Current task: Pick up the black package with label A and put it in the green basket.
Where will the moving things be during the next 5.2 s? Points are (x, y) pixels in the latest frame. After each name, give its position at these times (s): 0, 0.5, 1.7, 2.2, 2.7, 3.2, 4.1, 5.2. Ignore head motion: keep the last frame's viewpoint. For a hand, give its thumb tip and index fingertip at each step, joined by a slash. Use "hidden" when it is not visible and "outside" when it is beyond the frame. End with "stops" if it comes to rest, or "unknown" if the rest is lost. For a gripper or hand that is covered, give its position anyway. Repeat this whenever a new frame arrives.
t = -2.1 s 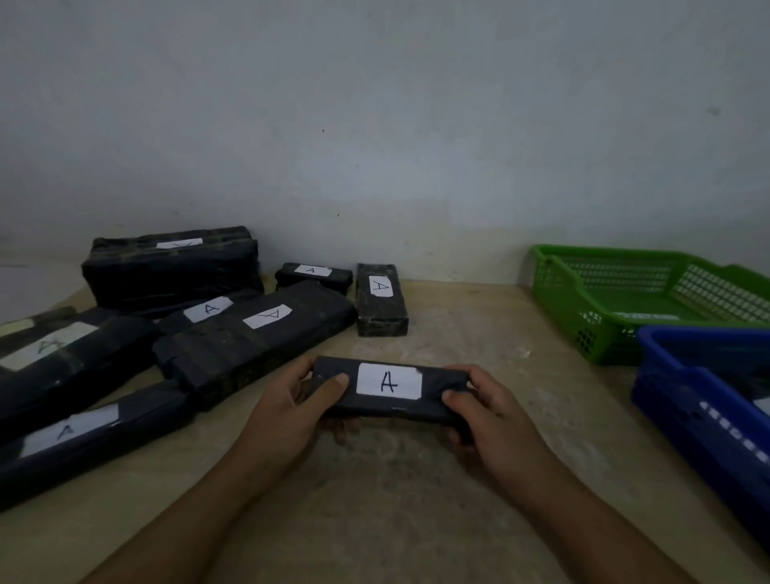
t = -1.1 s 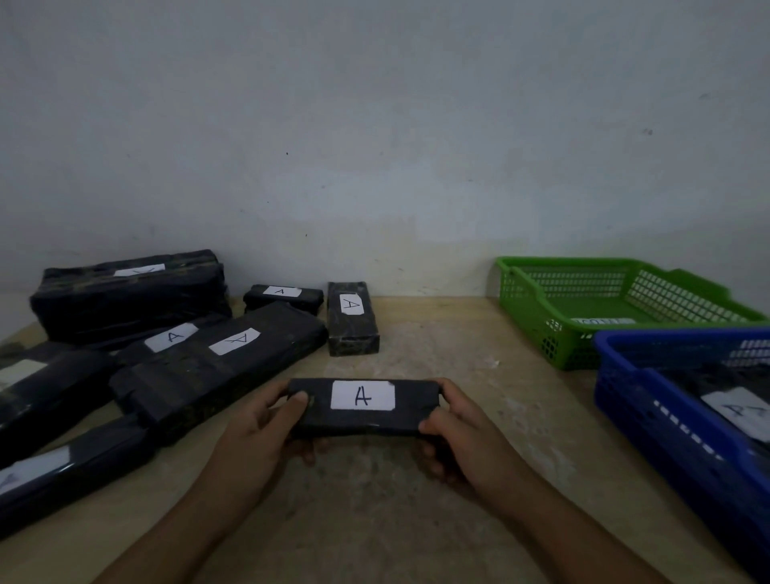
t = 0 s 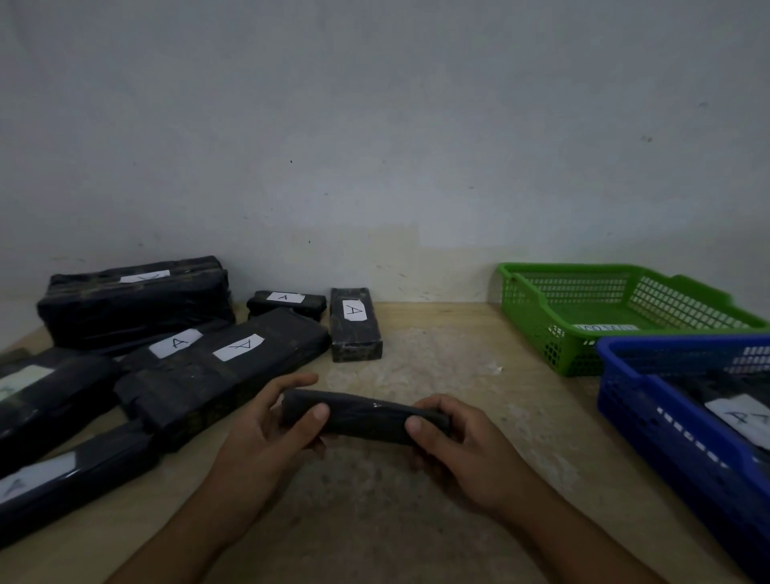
left hand: (328, 412)/(323, 386) (324, 411)/(336, 398) (322, 421)/(320, 388) (329, 415)/(328, 389) (324, 414)/(332, 395) (329, 427)/(328, 391) (308, 417)/(314, 386) (312, 389)/(326, 387)
right hand: (404, 420)/(403, 423) (416, 410)/(411, 426) (421, 421)/(406, 398) (410, 427)/(407, 405) (408, 422)/(405, 416) (414, 434)/(407, 404) (415, 424)/(402, 395) (427, 402)/(415, 405)

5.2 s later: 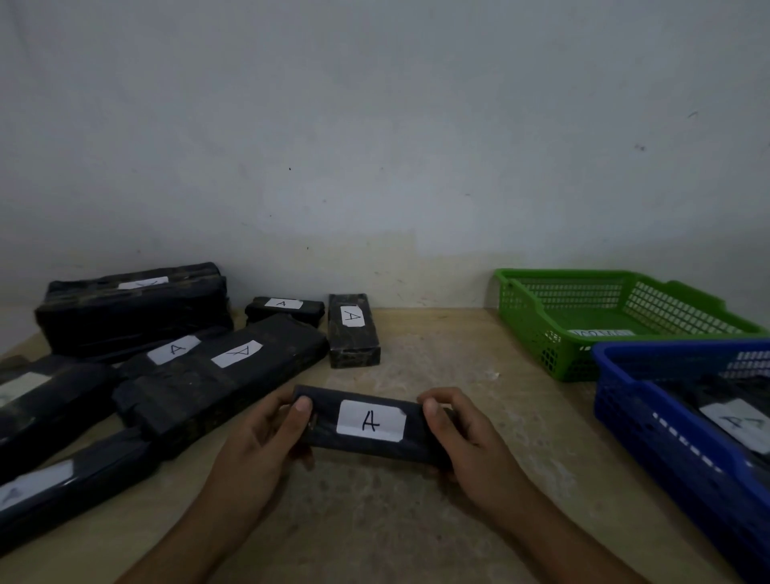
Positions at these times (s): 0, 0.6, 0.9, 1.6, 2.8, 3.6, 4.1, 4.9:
slim black package with label A: (369, 425) (358, 414) (371, 413) (372, 412) (359, 389) (362, 401) (377, 400) (383, 400)
left hand: (311, 395)/(324, 394) (322, 412)/(313, 391) (381, 480)/(353, 381) (368, 467)/(380, 400) (325, 416)/(301, 366) (359, 460)/(351, 378) (368, 459)/(363, 380) (330, 447)/(348, 404)
right hand: (425, 408)/(413, 411) (405, 441)/(392, 396) (395, 433)/(403, 428) (378, 469)/(367, 430) (407, 435)/(403, 404) (371, 472)/(370, 414) (377, 473)/(384, 403) (431, 402)/(449, 358)

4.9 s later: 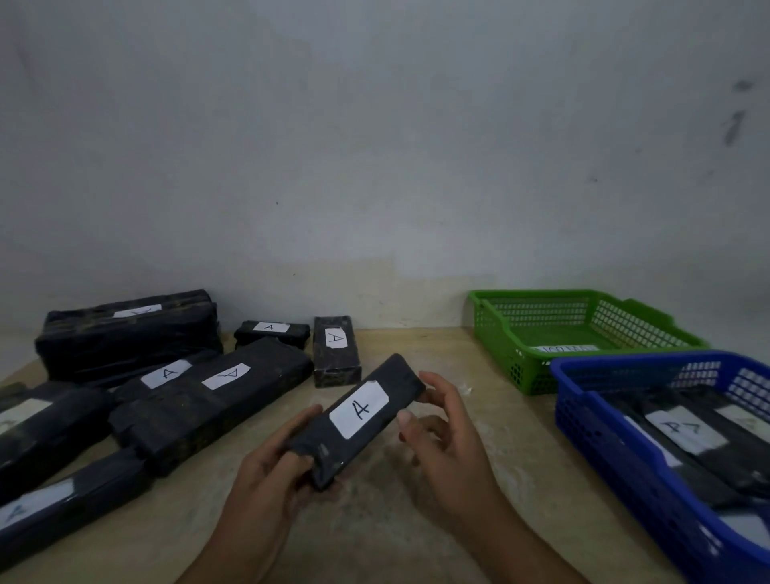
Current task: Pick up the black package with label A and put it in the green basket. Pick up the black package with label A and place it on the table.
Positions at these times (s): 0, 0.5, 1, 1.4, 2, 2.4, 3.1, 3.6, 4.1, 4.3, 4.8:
slim black package with label A: (357, 417) (459, 391) (604, 310) (558, 315) (537, 356) (540, 354) (544, 347) stops
glossy boxy black package with label A: (336, 348) (336, 348) (336, 348) (336, 348) (336, 348) (336, 348) (336, 348) (333, 344) (347, 360) (355, 391) (357, 426)
left hand: (309, 461)/(325, 420) (406, 408)/(404, 383) (507, 376)/(509, 357) (533, 352)/(522, 340) (524, 372)/(516, 363) (502, 361)/(495, 353) (298, 383)/(294, 374) (278, 404)/(278, 392) (272, 373)/(272, 375) (257, 379)/(288, 376) (289, 428)/(296, 402)
right hand: (397, 417)/(413, 377) (528, 381)/(538, 353) (661, 305)/(672, 306) (601, 303)/(618, 316) (572, 348)/(591, 349) (573, 339)/(584, 344) (379, 354)/(394, 340) (306, 379)/(344, 351) (386, 418)/(383, 368) (426, 456)/(402, 391) (412, 421)/(408, 381)

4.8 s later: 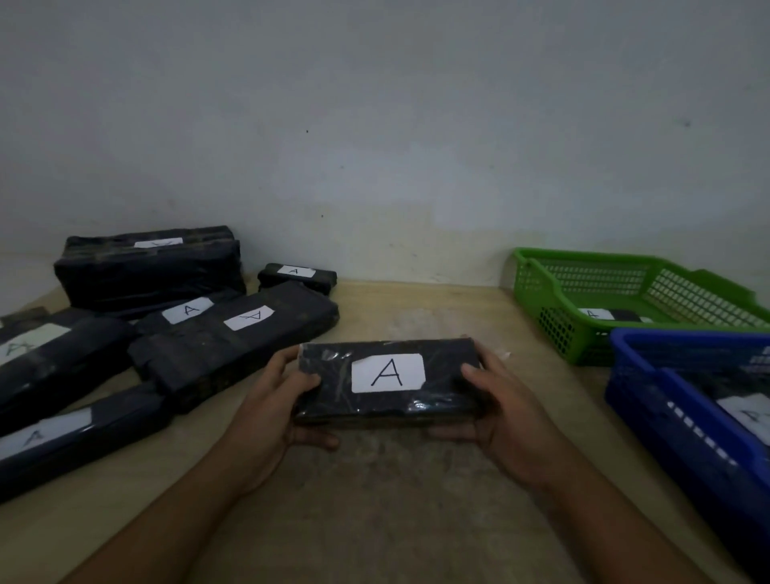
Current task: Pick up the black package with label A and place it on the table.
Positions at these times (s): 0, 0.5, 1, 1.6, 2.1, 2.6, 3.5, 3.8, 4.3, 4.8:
glossy boxy black package with label A: (387, 380) (386, 393) (393, 370) (409, 389) (396, 370) (391, 377) (397, 383) (393, 375) (403, 386) (395, 389)
left hand: (316, 377)/(324, 350) (316, 369)/(333, 359) (322, 382)/(324, 337) (370, 406)/(332, 326) (359, 389)/(323, 323) (336, 380)/(317, 361) (335, 379)/(342, 353) (324, 367)/(332, 342) (344, 398)/(341, 352) (323, 364)/(337, 348)
right hand: (455, 382)/(449, 338) (463, 363)/(448, 368) (469, 409)/(457, 342) (459, 362)/(468, 367) (475, 352)/(448, 359) (475, 405)/(448, 358) (465, 378)/(452, 365) (480, 365)/(449, 361) (459, 394)/(472, 335) (464, 367)/(447, 356)

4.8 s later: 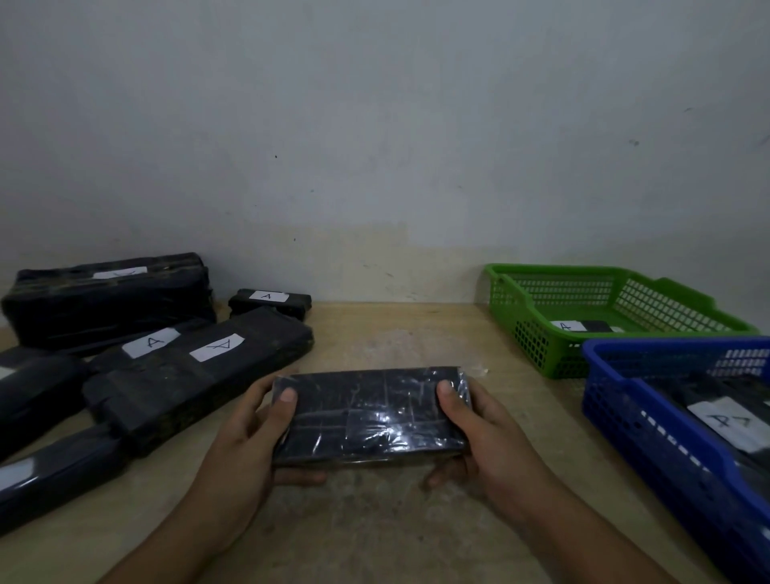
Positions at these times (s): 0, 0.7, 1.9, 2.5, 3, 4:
glossy boxy black package with label A: (371, 414) (370, 410) (376, 404) (376, 402) (388, 378) (366, 408)
left hand: (292, 393)/(307, 374) (282, 387)/(282, 370) (360, 444)/(355, 378) (345, 432)/(356, 392) (361, 467)/(352, 377) (356, 450)/(344, 368)
right hand: (439, 388)/(422, 377) (452, 379)/(429, 358) (391, 423)/(387, 378) (381, 438)/(383, 392) (437, 393)/(429, 353) (383, 441)/(385, 373)

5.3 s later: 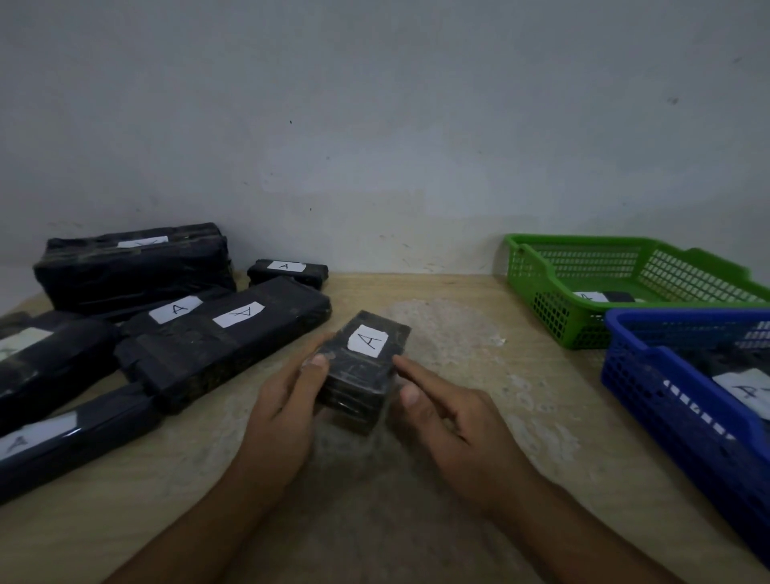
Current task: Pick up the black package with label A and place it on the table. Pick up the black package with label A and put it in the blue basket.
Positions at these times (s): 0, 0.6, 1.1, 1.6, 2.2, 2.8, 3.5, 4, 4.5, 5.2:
glossy boxy black package with label A: (365, 360) (374, 369) (449, 321) (461, 291) (461, 277) stops
small black package with label A: (288, 271) (288, 271) (288, 271) (288, 271) (288, 271) (288, 271) (293, 262) (342, 268) (390, 376) (395, 381)
left hand: (318, 354)/(342, 341) (294, 331)/(308, 339) (410, 317)/(401, 300) (435, 309)/(421, 290) (446, 310)/(436, 289) (314, 288)/(310, 282) (274, 252)/(261, 248) (311, 275)/(310, 261) (359, 380)/(359, 357) (351, 365)/(369, 365)
right hand: (408, 387)/(399, 351) (428, 401)/(429, 361) (497, 332)/(497, 323) (496, 304)/(510, 289) (460, 307)/(475, 307) (369, 300)/(389, 290) (315, 266)/(327, 273) (387, 275)/(384, 264) (437, 377)/(419, 372) (443, 360)/(421, 371)

